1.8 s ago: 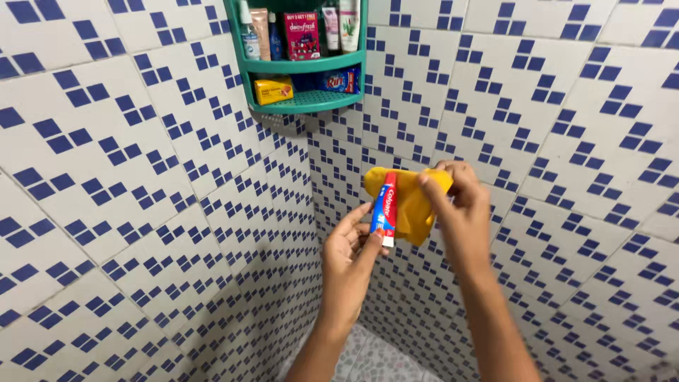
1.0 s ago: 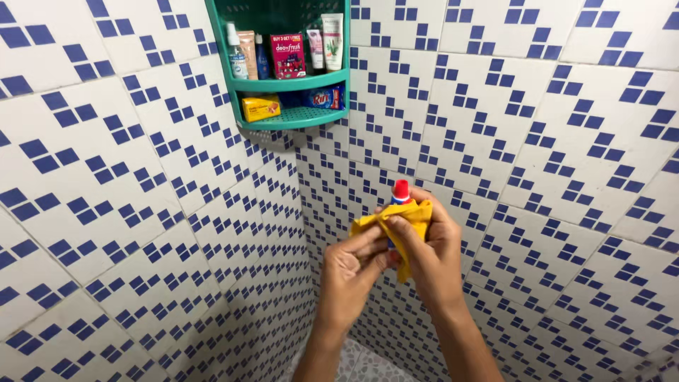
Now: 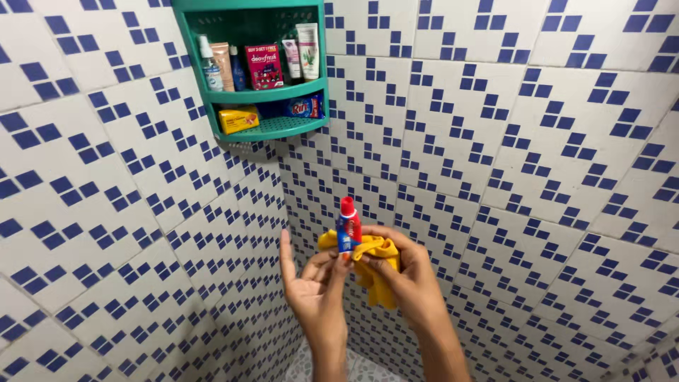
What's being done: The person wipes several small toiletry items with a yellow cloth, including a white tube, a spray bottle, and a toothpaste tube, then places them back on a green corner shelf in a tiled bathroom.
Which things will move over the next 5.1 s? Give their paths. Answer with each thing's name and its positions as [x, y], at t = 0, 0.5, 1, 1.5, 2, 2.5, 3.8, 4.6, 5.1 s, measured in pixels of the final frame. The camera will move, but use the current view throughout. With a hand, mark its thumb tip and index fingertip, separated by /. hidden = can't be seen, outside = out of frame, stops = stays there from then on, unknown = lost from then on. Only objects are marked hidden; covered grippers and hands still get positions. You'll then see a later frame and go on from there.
red and blue Colgate toothpaste tube: [348, 230] [359, 246] [373, 254] [370, 247] [368, 254] [366, 257] [361, 266] [354, 275] [345, 275]
yellow cloth: [375, 263] [378, 275] [378, 274] [371, 268] [376, 271] [372, 277] [385, 261] [369, 280] [362, 284]
left hand: [346, 259]/[284, 233] [351, 269]/[345, 254] [363, 283]/[363, 271] [357, 285]/[356, 271] [359, 286]/[361, 274] [352, 290]/[353, 279] [355, 295]/[357, 279] [348, 293]/[351, 282] [337, 291]/[333, 276]
right hand: [366, 258]/[360, 230] [367, 268]/[365, 253] [374, 267]/[372, 245] [370, 254]/[367, 235] [375, 254]/[369, 236] [372, 256]/[369, 248] [409, 217]/[392, 198] [368, 250]/[359, 241] [356, 255]/[351, 246]

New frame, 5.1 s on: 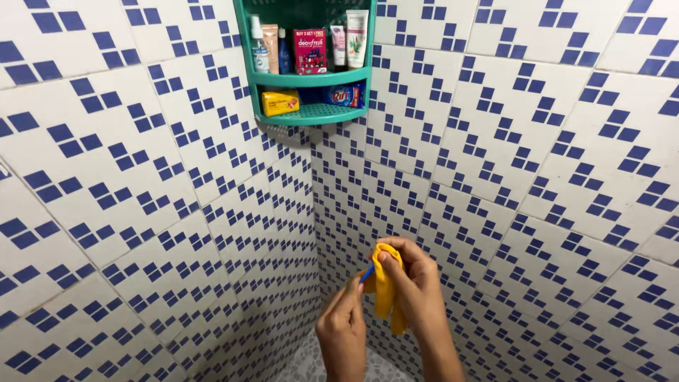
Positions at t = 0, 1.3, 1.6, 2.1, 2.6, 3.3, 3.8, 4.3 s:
red and blue Colgate toothpaste tube: [368, 274] [393, 344] [385, 291] [366, 266] [348, 243] [388, 264] [392, 269] [376, 274]
yellow cloth: [386, 284] [421, 333] [400, 290] [372, 255] [369, 257] [394, 288] [403, 287] [381, 317]
left hand: [358, 288]/[356, 273] [384, 336]/[396, 350] [379, 296]/[391, 299] [360, 287]/[361, 279] [359, 292]/[364, 271] [392, 293]/[389, 265] [384, 298]/[386, 287] [365, 303]/[367, 288]
right hand: [382, 254]/[376, 245] [427, 310]/[422, 317] [400, 263]/[384, 251] [357, 278]/[351, 239] [354, 276]/[337, 246] [394, 258]/[393, 224] [401, 265]/[388, 241] [366, 281]/[366, 249]

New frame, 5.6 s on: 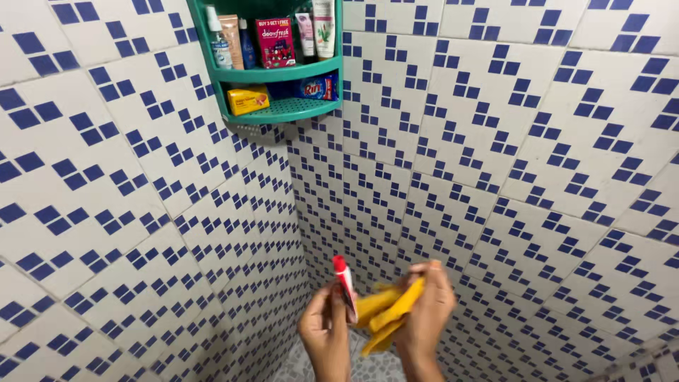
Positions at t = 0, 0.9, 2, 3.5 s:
red and blue Colgate toothpaste tube: [346, 288] [384, 268] [421, 300] [368, 271]
yellow cloth: [386, 312] [399, 285] [412, 348] [385, 287]
left hand: [340, 293]/[346, 285] [380, 288]/[385, 293] [413, 316]/[411, 327] [366, 291]/[368, 271]
right hand: [434, 267]/[411, 274] [384, 267]/[382, 232] [436, 261]/[418, 250] [377, 285]/[368, 272]

